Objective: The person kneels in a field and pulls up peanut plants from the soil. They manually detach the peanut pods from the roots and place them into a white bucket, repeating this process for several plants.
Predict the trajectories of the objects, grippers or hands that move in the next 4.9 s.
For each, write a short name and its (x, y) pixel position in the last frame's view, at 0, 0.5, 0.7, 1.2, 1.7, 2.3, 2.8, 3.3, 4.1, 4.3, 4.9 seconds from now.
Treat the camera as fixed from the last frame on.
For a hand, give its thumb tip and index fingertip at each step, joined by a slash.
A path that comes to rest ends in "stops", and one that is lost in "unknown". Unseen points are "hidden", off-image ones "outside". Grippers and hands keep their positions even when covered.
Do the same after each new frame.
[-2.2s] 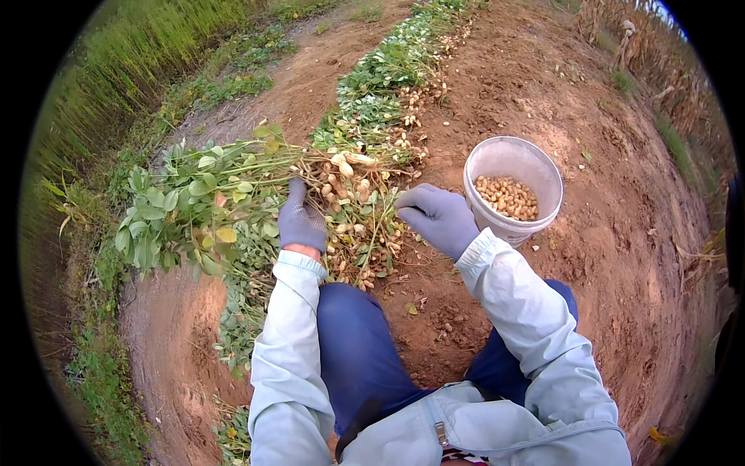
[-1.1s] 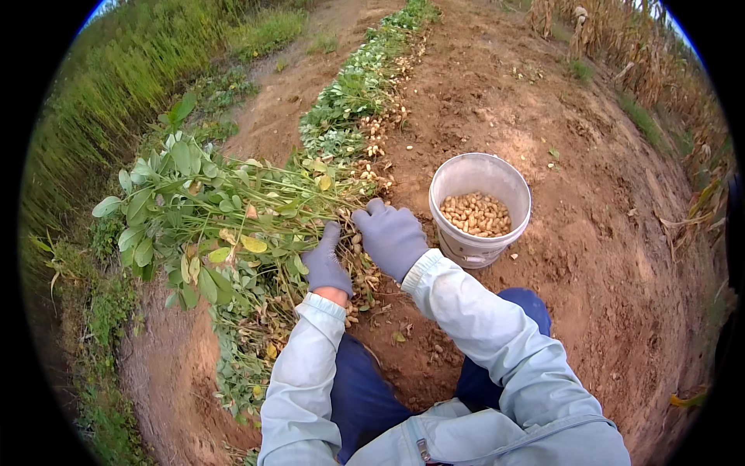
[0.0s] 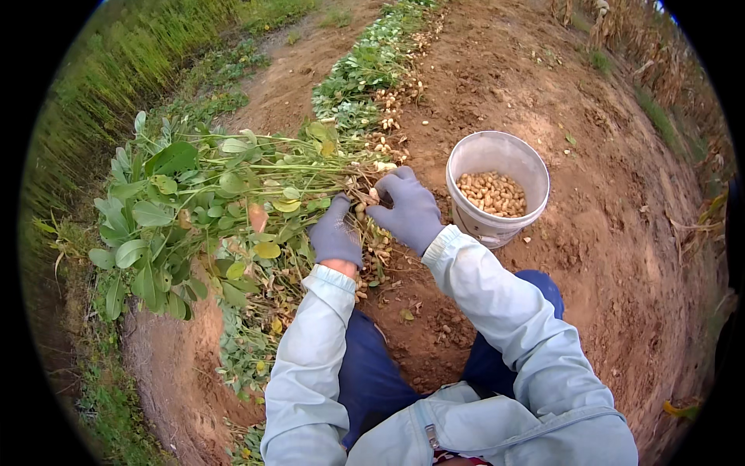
leafy peanut plant with roots: (250, 196) (256, 213) (249, 206) (264, 211) (267, 207) (282, 221) (286, 213) (289, 215) (285, 216) (282, 219) (288, 227)
left hand: (343, 196)/(341, 191) (344, 195)/(338, 191) (348, 197)/(341, 191) (363, 193)/(353, 190) (359, 190)/(352, 188) (330, 184)/(335, 180) (324, 183)/(332, 178) (360, 182)/(365, 180) (370, 186)/(368, 184) (369, 192)/(363, 192) (331, 190)/(338, 185)
right hand: (372, 212)/(378, 189) (374, 207)/(370, 189) (374, 208)/(377, 190) (370, 215)/(379, 202) (373, 210)/(383, 203) (438, 158)/(442, 152) (375, 197)/(375, 191) (376, 193)/(383, 192) (384, 210)/(388, 199) (382, 211)/(383, 202) (369, 234)/(373, 220)

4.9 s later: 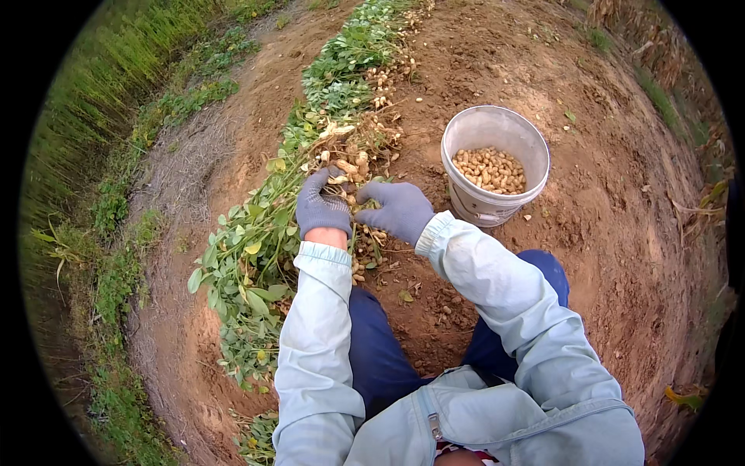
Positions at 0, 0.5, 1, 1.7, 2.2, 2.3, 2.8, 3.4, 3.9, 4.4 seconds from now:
left hand: (320, 170)/(327, 166) (308, 168)/(311, 162) (308, 169)/(312, 162) (314, 168)/(319, 163) (311, 168)/(315, 165) (310, 168)/(313, 165) (312, 170)/(315, 165) (323, 167)/(326, 169) (318, 165)/(324, 164) (342, 170)/(350, 167)
right hand: (361, 215)/(365, 200) (347, 203)/(346, 213) (350, 200)/(354, 205) (359, 214)/(363, 211) (374, 202)/(371, 196) (377, 199)/(372, 195) (359, 195)/(361, 185) (358, 201)/(359, 194) (451, 140)/(459, 136) (357, 190)/(367, 180)

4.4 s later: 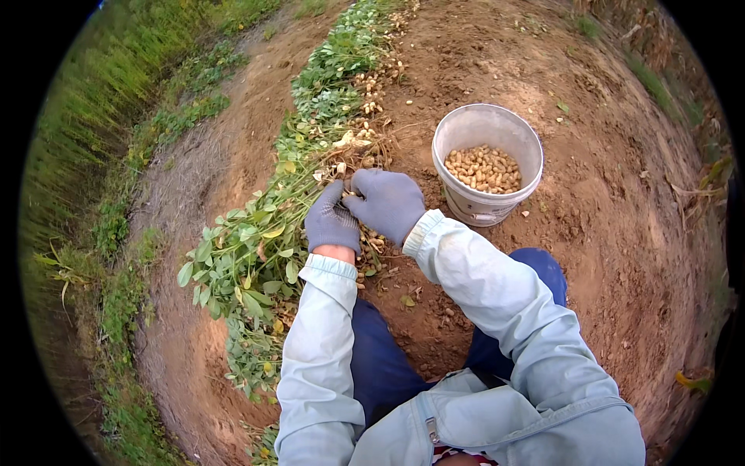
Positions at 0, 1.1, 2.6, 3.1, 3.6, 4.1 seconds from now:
left hand: (333, 181)/(341, 177) (334, 181)/(338, 179) (334, 180)/(335, 179) (342, 180)/(345, 180) (325, 178)/(323, 181) (318, 177)/(317, 183)
right hand: (349, 201)/(358, 190) (369, 166)/(375, 158) (369, 191)/(369, 188) (362, 194)/(373, 188) (365, 214)/(372, 201) (382, 176)/(381, 174)

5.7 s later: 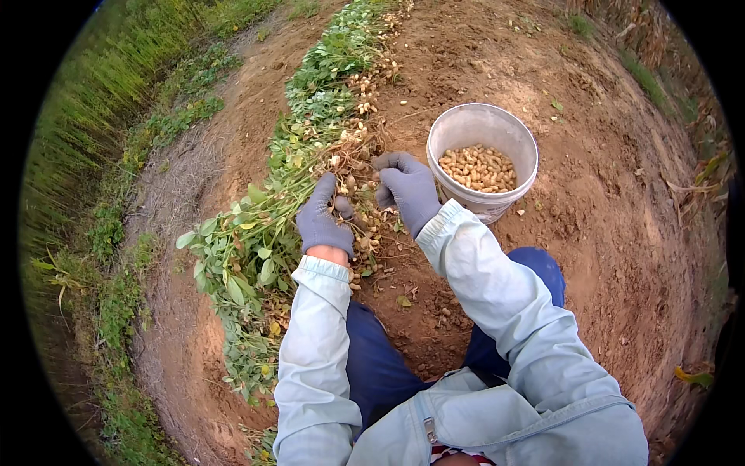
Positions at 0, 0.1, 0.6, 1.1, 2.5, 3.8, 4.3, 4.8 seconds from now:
leafy peanut plant with roots: (274, 216) (275, 216) (281, 206) (270, 223) (258, 225) (265, 161) (258, 139) (258, 192)
left hand: (330, 176)/(329, 176) (325, 177)/(328, 178) (337, 183)/(341, 182) (304, 181)/(308, 188) (276, 182)/(295, 196) (282, 172)/(301, 186) (297, 182)/(315, 193) (332, 204)/(339, 204)
right hand: (382, 174)/(375, 172) (382, 170)/(377, 171) (353, 188)/(360, 195) (424, 148)/(425, 143) (362, 203)/(358, 212) (373, 178)/(375, 161) (381, 157)/(380, 142) (371, 161)/(372, 158)

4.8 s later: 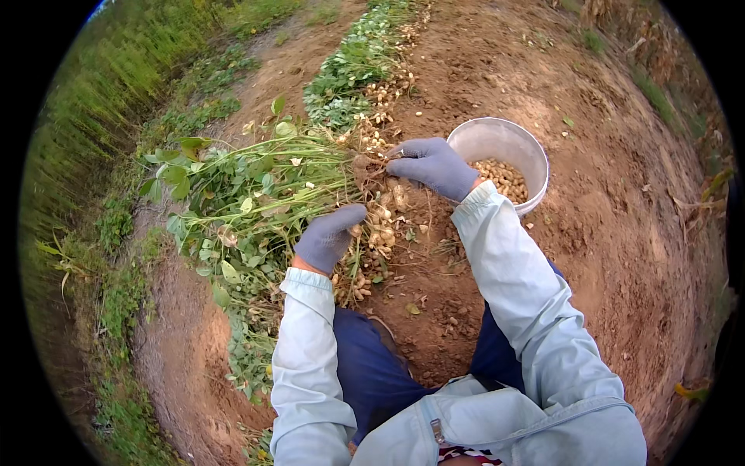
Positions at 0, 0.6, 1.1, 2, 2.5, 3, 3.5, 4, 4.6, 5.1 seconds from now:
leafy peanut plant with roots: (279, 192) (301, 189) (292, 193) (295, 213) (288, 198) (309, 191) (309, 193) stops
handful of peanut pods: (377, 217) (385, 213) (355, 207) (372, 215) (360, 186) (364, 196) (369, 207) (374, 219) (363, 198) (369, 212)
left hand: (351, 208)/(358, 209) (371, 197)/(384, 196) (340, 186)/(353, 188) (352, 193)/(361, 192) (341, 181)/(336, 182) (373, 186)/(361, 178) (365, 180)/(358, 186) (364, 189)/(366, 195) (338, 170)/(363, 172) (359, 179)/(367, 185)
right hand: (391, 169)/(391, 166) (385, 167)/(391, 162) (424, 144)/(424, 146) (379, 187)/(380, 186) (416, 164)/(413, 158) (380, 173)/(379, 172) (378, 185)/(382, 186) (383, 211)/(387, 212) (430, 162)/(437, 150) (379, 210)/(385, 199)

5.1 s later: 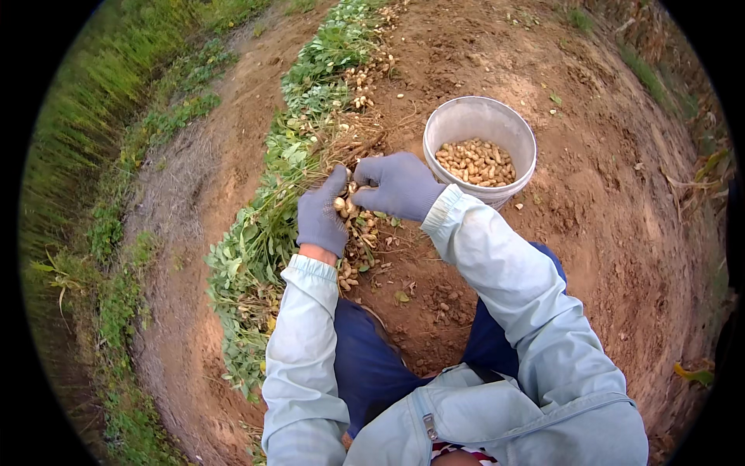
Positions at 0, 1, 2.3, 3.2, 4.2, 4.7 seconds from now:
handful of peanut pods: (347, 202) (327, 200) (307, 205) (341, 208) (326, 201) (314, 194)
single peanut pod: hidden (410, 212) (424, 141) hidden hidden hidden
left hand: (334, 168)/(344, 174) (313, 169)/(326, 173) (274, 186)/(307, 175) (327, 182)/(341, 183) (304, 175)/(318, 170) (290, 173)/(309, 169)
right hand: (356, 199)/(362, 187) (420, 221)/(420, 221) (428, 150)/(427, 134) (345, 204)/(354, 202) (360, 186)/(347, 184) (337, 203)/(344, 187)

